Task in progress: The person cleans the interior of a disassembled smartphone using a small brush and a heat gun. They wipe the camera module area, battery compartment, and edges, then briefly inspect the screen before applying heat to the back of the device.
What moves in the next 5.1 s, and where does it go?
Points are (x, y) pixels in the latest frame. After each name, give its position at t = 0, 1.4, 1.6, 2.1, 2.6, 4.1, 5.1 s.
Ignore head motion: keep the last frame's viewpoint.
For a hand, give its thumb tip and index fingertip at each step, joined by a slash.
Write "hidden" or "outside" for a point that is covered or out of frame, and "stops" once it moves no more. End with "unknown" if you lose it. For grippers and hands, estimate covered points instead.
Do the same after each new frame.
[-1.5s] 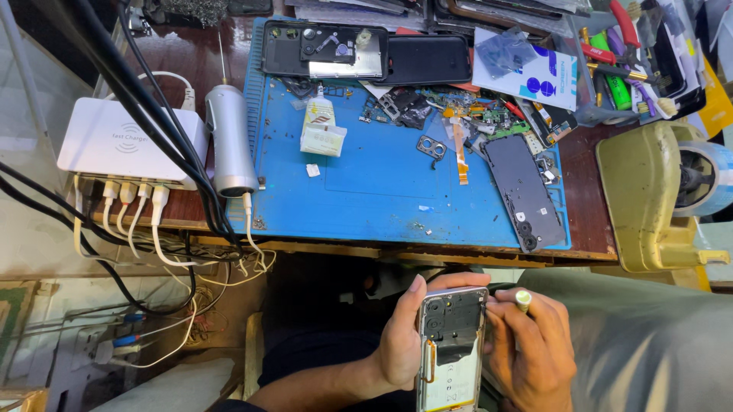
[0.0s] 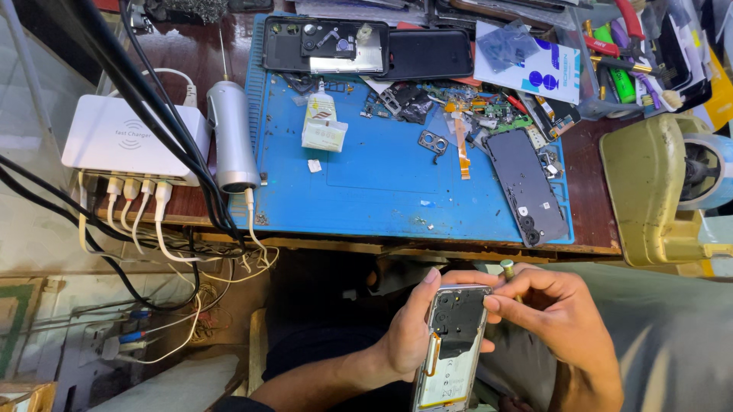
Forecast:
opened smartphone with exposed battery: (451, 350) (447, 350) (447, 349) (447, 351) (444, 346) (437, 343) (435, 296)
green precision screwdriver: (508, 276) (550, 316) (545, 321) (531, 320) (530, 313) (544, 180) (526, 295)
left hand: (433, 270)/(492, 280) (417, 266)/(482, 275) (417, 265)/(480, 275) (419, 265)/(481, 275) (416, 263)/(476, 272) (408, 254)/(473, 267) (357, 273)/(401, 205)
right hand: (497, 304)/(495, 302) (535, 316)/(622, 327) (529, 320)/(614, 337) (522, 334)/(585, 325) (518, 315)/(590, 318) (525, 196)/(530, 186) (514, 315)/(507, 309)

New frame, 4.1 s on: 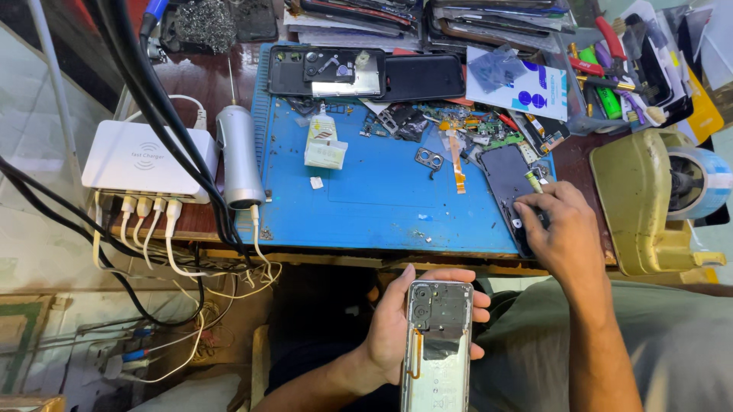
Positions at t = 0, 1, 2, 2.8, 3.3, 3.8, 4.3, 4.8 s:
opened smartphone with exposed battery: (438, 350) (433, 302) (455, 335) (444, 343) (447, 348) (446, 348) (451, 348) (453, 351)
green precision screwdriver: (537, 191) (525, 303) (466, 196) (505, 274) (486, 286) (481, 286) (494, 287) (492, 291)
left hand: (408, 264)/(471, 275) (359, 280)/(401, 216) (414, 275)/(469, 242) (450, 303)/(448, 276) (437, 313)/(454, 284) (438, 290)/(465, 266) (445, 294)/(464, 264) (440, 286)/(468, 271)
right hand: (520, 207)/(524, 198) (513, 324)/(506, 318) (464, 227)/(465, 224) (476, 283)/(483, 276) (465, 294)/(470, 289) (461, 293)/(464, 288) (470, 290)/(475, 287) (473, 296)/(475, 283)

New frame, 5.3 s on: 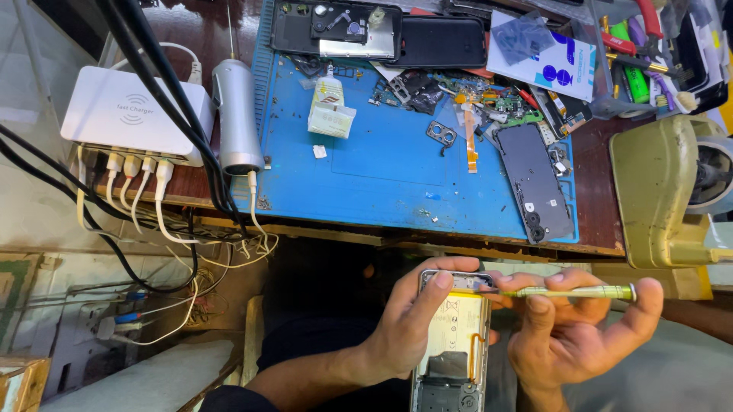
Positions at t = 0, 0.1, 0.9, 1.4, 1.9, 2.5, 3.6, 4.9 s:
opened smartphone with exposed battery: (452, 342) (453, 342) (450, 343) (448, 342) (447, 338) (444, 339) (441, 337) (440, 334)
green precision screwdriver: (560, 293) (558, 293) (550, 301) (523, 306) (524, 301) (517, 297) (506, 294) (563, 168)
left hand: (444, 274)/(476, 267) (443, 276)/(476, 267) (444, 278)/(473, 270) (444, 275)/(470, 267) (448, 277)/(467, 263) (447, 277)/(464, 257) (441, 275)/(455, 252) (406, 250)/(457, 262)
right hand: (539, 294)/(648, 285) (534, 293)/(638, 287) (525, 297)/(625, 302) (510, 309)/(573, 310) (507, 304)/(573, 305) (498, 299)/(556, 297) (498, 299)/(542, 290) (539, 184)/(544, 170)

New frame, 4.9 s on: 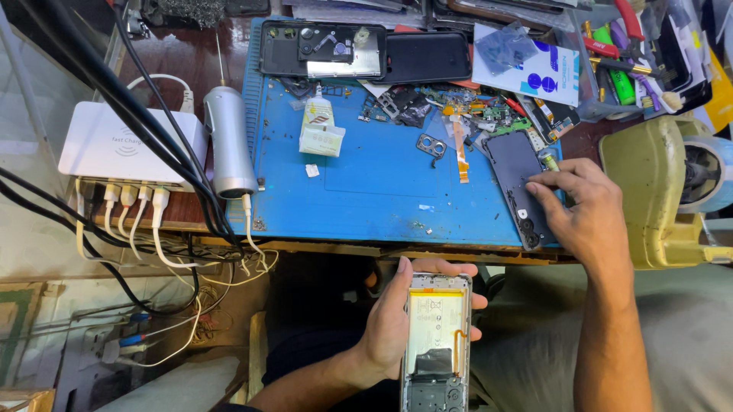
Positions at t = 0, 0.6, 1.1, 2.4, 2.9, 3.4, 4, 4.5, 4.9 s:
opened smartphone with exposed battery: (436, 342) (437, 344) (446, 350) (452, 354) stops
green precision screwdriver: (554, 172) (547, 163) (468, 276) (545, 299) (520, 293) (523, 297) (509, 307) (497, 303) (498, 313)
left hand: (401, 259)/(452, 270) (402, 260)/(462, 260) (417, 271)/(475, 264) (416, 271)/(480, 272) (417, 269)/(477, 279) (421, 270)/(483, 282) (418, 270)/(475, 279) stops
right hand: (532, 188)/(537, 174) (530, 186)/(539, 177) (454, 300)/(459, 287) (517, 302)/(523, 281) (501, 294)/(573, 279) (505, 297)/(579, 282) (497, 315)/(552, 308) (491, 315)/(541, 297) (473, 319)/(545, 312)

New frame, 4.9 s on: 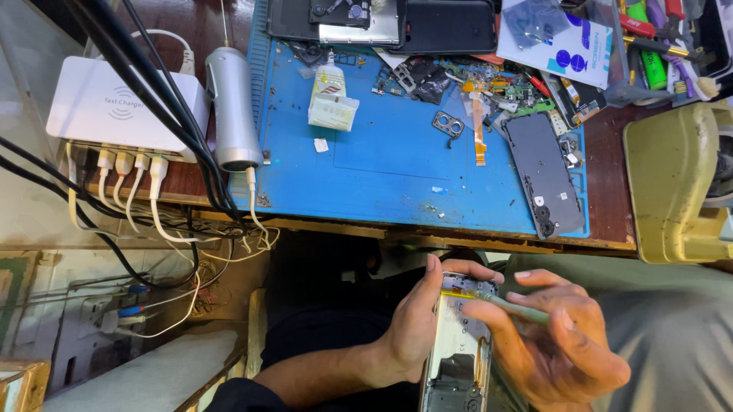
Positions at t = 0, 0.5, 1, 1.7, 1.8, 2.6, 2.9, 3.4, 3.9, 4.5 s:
green precision screwdriver: (515, 308) (515, 302) (619, 239) (569, 153) (575, 149) (569, 160) (576, 155) (566, 164) (615, 178) (486, 288)
left hand: (429, 257)/(484, 274) (429, 257)/(488, 277) (424, 258)/(487, 279) (416, 255)/(478, 275) (418, 253)/(480, 275) (420, 251)/(481, 273) (419, 250)/(480, 272) (422, 247)/(486, 272) (421, 251)/(481, 258) (427, 263)/(488, 251)
right hand: (486, 313)/(568, 310) (490, 307)/(571, 301) (602, 240)/(637, 212) (550, 172)/(553, 162) (554, 171)/(560, 163) (548, 178)/(551, 165) (556, 178)/(557, 166) (548, 186)/(550, 172) (584, 205)/(588, 201) (473, 303)/(477, 285)

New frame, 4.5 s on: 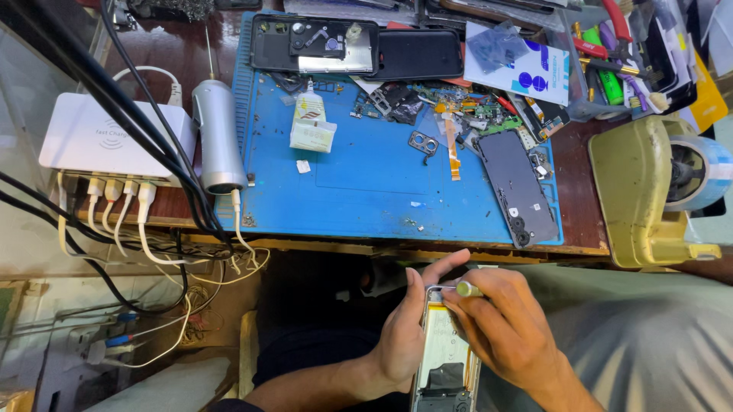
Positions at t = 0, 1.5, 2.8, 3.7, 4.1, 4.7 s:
green precision screwdriver: (463, 291) (446, 301) (453, 301) (459, 285) (448, 292) (447, 305)
left hand: (407, 271)/(464, 256) (414, 273)/(467, 268) (417, 274)/(470, 273) (420, 274)/(469, 270) (420, 276)/(464, 273) (419, 275)/(464, 276)
right hand: (452, 306)/(454, 289) (448, 321)/(449, 301) (446, 312)/(447, 296) (447, 295)/(453, 289) (441, 301)/(447, 295) (444, 316)/(452, 309)

